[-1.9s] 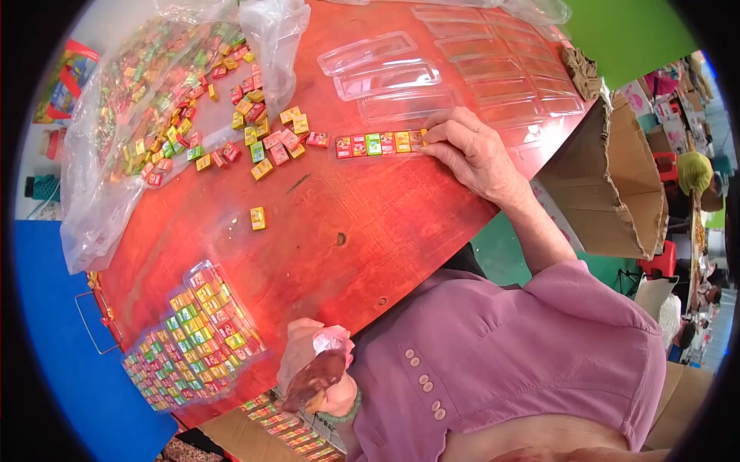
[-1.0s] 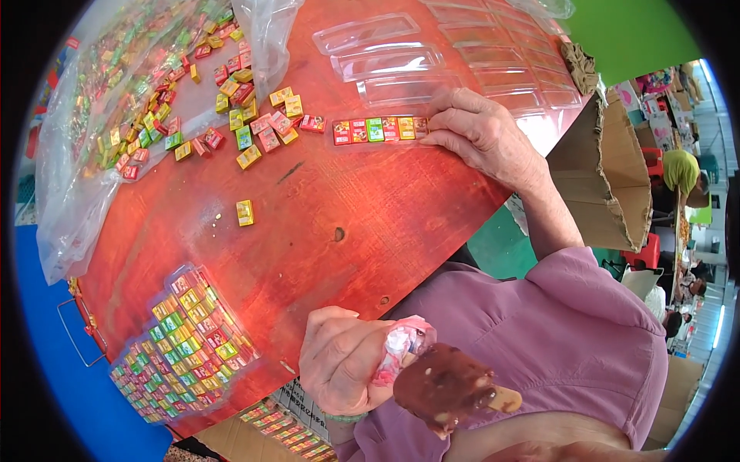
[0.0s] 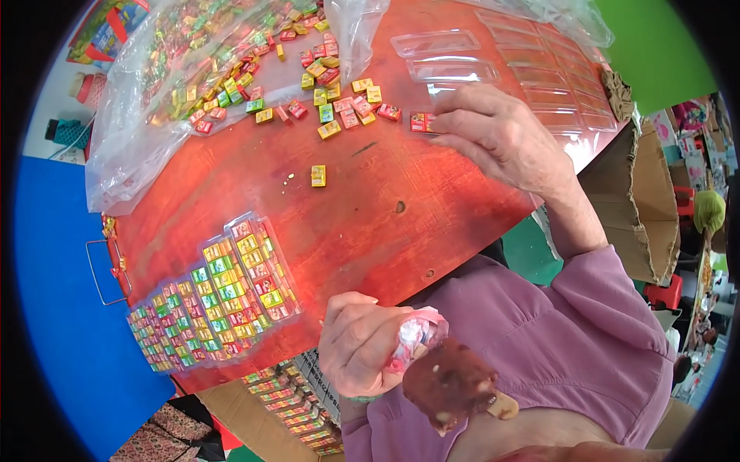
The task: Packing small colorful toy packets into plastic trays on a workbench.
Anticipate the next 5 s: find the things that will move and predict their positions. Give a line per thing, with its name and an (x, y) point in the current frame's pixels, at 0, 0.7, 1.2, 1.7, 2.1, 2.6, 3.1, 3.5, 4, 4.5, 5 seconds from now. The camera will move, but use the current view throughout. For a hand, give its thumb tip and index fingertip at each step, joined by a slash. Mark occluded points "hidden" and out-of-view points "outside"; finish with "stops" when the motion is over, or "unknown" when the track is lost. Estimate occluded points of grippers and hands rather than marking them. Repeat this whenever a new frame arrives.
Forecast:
chocolate ice cream bar with pink wrapper: (449, 381) (448, 440) (437, 421) (442, 408) (436, 403) (447, 424) (446, 422) (438, 415) (378, 382) (302, 342) (323, 330)
yellow toy packet: (318, 176) hidden hidden (376, 94) (380, 95) (366, 134) (381, 150) (375, 159) hidden hidden hidden
yellow toy packet: (373, 94) (373, 94) hidden hidden hidden (380, 130) hidden hidden hidden hidden hidden
red toy packet: (390, 112) (390, 112) (390, 112) (390, 112) (390, 112) (390, 112) (390, 112) (363, 168) (392, 140) (419, 117) (441, 97)
left hand: (417, 340)/(404, 317) (444, 424)/(426, 414) (437, 399)/(416, 383) (431, 391)/(414, 370) (410, 373)/(404, 360) (431, 363)/(417, 349) (421, 361)/(414, 347) (415, 349)/(406, 334) (390, 331)/(366, 307) (337, 315)/(335, 307) (350, 306)/(347, 299)
right hand: (445, 144)/(442, 125) (321, 201)/(320, 183) (368, 139)/(363, 120) (394, 99)/(393, 87) (392, 100)/(384, 88) (379, 143)/(365, 124) (396, 156)/(374, 139) (386, 172)/(363, 149) (365, 186)/(360, 173) (404, 169)/(397, 151) (454, 104)/(447, 89)

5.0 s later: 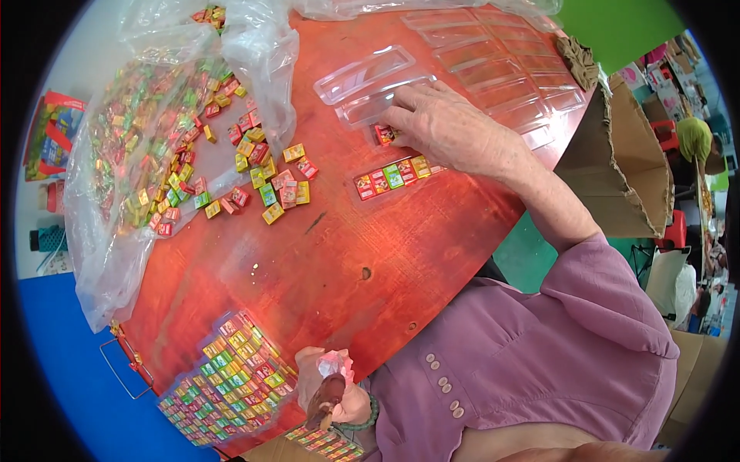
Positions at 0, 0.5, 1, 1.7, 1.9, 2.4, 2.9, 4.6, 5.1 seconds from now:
chocolate ice cream bar with pink wrapper: (326, 397) (341, 400) (353, 397) (357, 390) (356, 392) (357, 390) (363, 388) (378, 380) (379, 381)
red toy packet: (384, 134) (372, 129) (370, 127) (371, 126) stops
yellow toy packet: (294, 152) (294, 152) (294, 152) (294, 152) (294, 152) (294, 152) (294, 152) (313, 168) (318, 165)
left hand: (344, 372)/(341, 364) (347, 378)/(341, 365) (346, 361)/(340, 352) (364, 367)/(350, 353) (364, 368)/(349, 355) (363, 366)/(346, 351) (366, 376)/(354, 354) (382, 368)/(353, 355) (379, 369)/(351, 357)
right hand: (401, 136)/(388, 122) (390, 138)/(375, 116) (386, 135)/(390, 120) (394, 138)/(391, 125) (399, 137)/(394, 124) (396, 129)/(400, 116) (399, 129)/(396, 120) (339, 168)/(306, 161) (331, 174)/(316, 154)

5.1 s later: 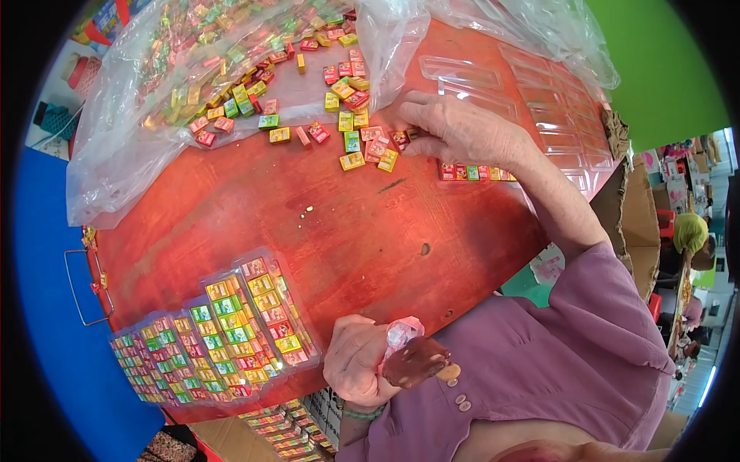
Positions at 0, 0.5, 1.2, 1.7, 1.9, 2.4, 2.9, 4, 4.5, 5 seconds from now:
chocolate ice cream bar with pink wrapper: (415, 362) (414, 364) (400, 370) (366, 367) (364, 361) (363, 360) (362, 360) (387, 354) (381, 359) (396, 358)
yellow toy packet: (413, 134) hidden hidden hidden hidden (491, 129) (497, 130) (489, 126) stops
red toy packet: (400, 140) (399, 151) (402, 162) (449, 147) (465, 142) (500, 132) (506, 134) (498, 132) (496, 131) hidden
left hand: (415, 350)/(392, 331) (418, 356)/(392, 331) (421, 367)/(389, 337) (386, 354)/(376, 335) (387, 349)/(377, 337) (387, 345)/(372, 328) (388, 342)/(378, 330) (401, 346)/(385, 330) (404, 353)/(383, 329) (404, 351)/(387, 334)
right hand: (409, 150)/(401, 126) (402, 166)/(412, 146) (397, 177)/(409, 150) (383, 178)/(390, 159) (392, 172)/(395, 155) (493, 140)/(495, 124) (499, 143)/(503, 130) (509, 142)/(510, 136) (507, 143)/(506, 135) (440, 139)/(431, 117)

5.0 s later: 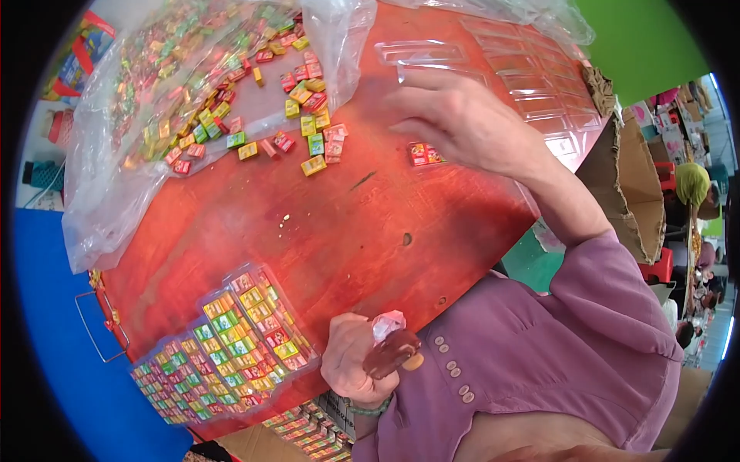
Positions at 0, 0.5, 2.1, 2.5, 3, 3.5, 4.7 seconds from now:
chocolate ice cream bar with pink wrapper: (392, 351) (399, 282) (555, 376) (558, 373) (546, 375) (549, 390) (530, 402)
pink toy packet: (335, 134) hidden (488, 113) (489, 111) (489, 111) (487, 110) hidden
left hand: (398, 343)/(381, 328) (406, 320)/(391, 319) (535, 365)/(528, 348) (549, 362)/(540, 347) (521, 358)/(508, 348) (518, 370)/(513, 355) (501, 352)/(498, 338)
right hand: (406, 123)/(392, 102) (348, 142)/(331, 131) (509, 121)/(489, 107) (507, 121)/(491, 107) (501, 120)/(491, 107) (497, 118)/(489, 106) (487, 127)/(483, 110)

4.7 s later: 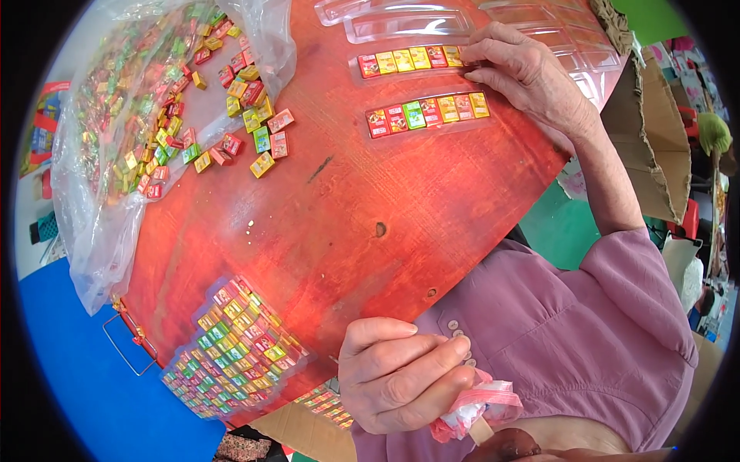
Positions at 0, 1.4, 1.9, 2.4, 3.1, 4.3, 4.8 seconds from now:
chocolate ice cream bar with pink wrapper: (497, 444) outside (417, 425) (370, 410) (354, 397) (373, 367) (371, 391)
clear tray with red, green and yellow packets: (429, 113) (390, 207) (364, 246) (364, 246) hidden (369, 209) (352, 208)
clear plastic tray: (417, 59) (368, 175) (352, 197) (339, 170) (247, 318) (250, 326) (250, 326)
yellow toy packet: (386, 62) (345, 178) (324, 202) (311, 163) (226, 299) (231, 313) (231, 313)
yellow toy packet: (402, 60) (361, 176) (340, 201) (328, 167) (236, 312) (241, 325) (241, 325)
red toy packet: (369, 66) (330, 181) (309, 204) (295, 160) (214, 286) (222, 302) (222, 302)
yellow toy packet: (420, 58) (378, 178) (356, 201) (344, 173) (246, 324) (252, 337) (252, 337)
red toy packet: (437, 57) hidden (373, 202) (360, 177) (258, 337) (262, 348) (262, 348)
yellow toy packet: (453, 55) hidden (391, 198) (379, 178) (269, 347) (273, 357) (273, 357)
pink toy packet: hidden hidden (403, 208) (389, 196) (278, 363) (284, 367) (284, 367)
left hand: (481, 376)/(472, 367) (428, 407)/(410, 409) (402, 390)/(367, 385) (359, 409)/(344, 378) (348, 392)/(337, 378) (367, 374)/(357, 379) (382, 391)/(374, 386)
right hand: (474, 75)/(466, 55) (400, 177)/(380, 153) (359, 180)/(346, 162) (343, 141)/(348, 140) (251, 294)/(265, 295) (412, 211)/(377, 160) (404, 202)/(381, 171)

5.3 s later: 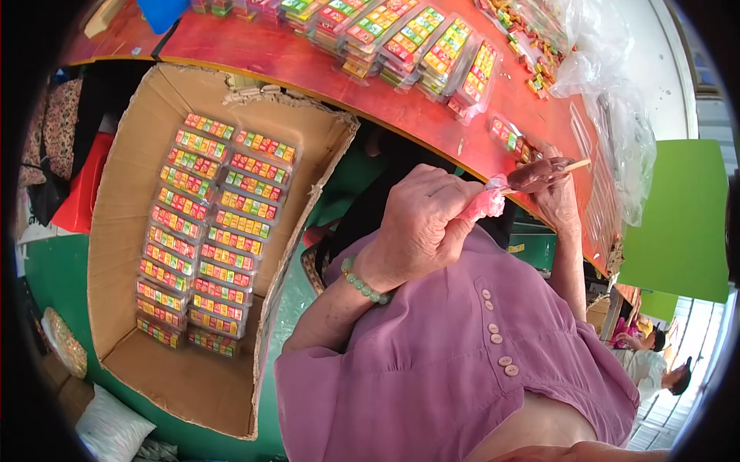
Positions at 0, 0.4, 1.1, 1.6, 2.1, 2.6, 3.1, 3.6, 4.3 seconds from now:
chocolate ice cream bar with pink wrapper: (534, 177) (468, 166) (464, 212) (498, 186) (513, 173) (585, 239) (590, 224) (585, 198) (617, 224)
clear tray with red, green and yellow packets: (517, 144) (499, 132) (494, 112) (490, 106) stops
empty clear plastic tray: (579, 128) (579, 128) (579, 128) (579, 128) (571, 128) (565, 128) (552, 133) stops
handful of colorful toy packets: (543, 76) (543, 76) (543, 76) (543, 76) (543, 76) (543, 76) (543, 76) (524, 74) (521, 87)
left hand: (483, 208)/(485, 196) (451, 201)/(445, 196) (468, 210)/(458, 196) (510, 193)/(497, 187) (526, 194)/(512, 179) (567, 224)/(573, 191) (572, 208)/(576, 181) (572, 180)/(573, 164) (583, 219)/(596, 192)
right hand: (522, 170)/(526, 141) (517, 158)/(501, 128) (494, 127)/(496, 99) (495, 127)/(500, 98) (553, 133)/(563, 128) (541, 145)/(553, 131) (543, 114)/(542, 106) (513, 77)/(519, 70) (540, 110)/(541, 97)

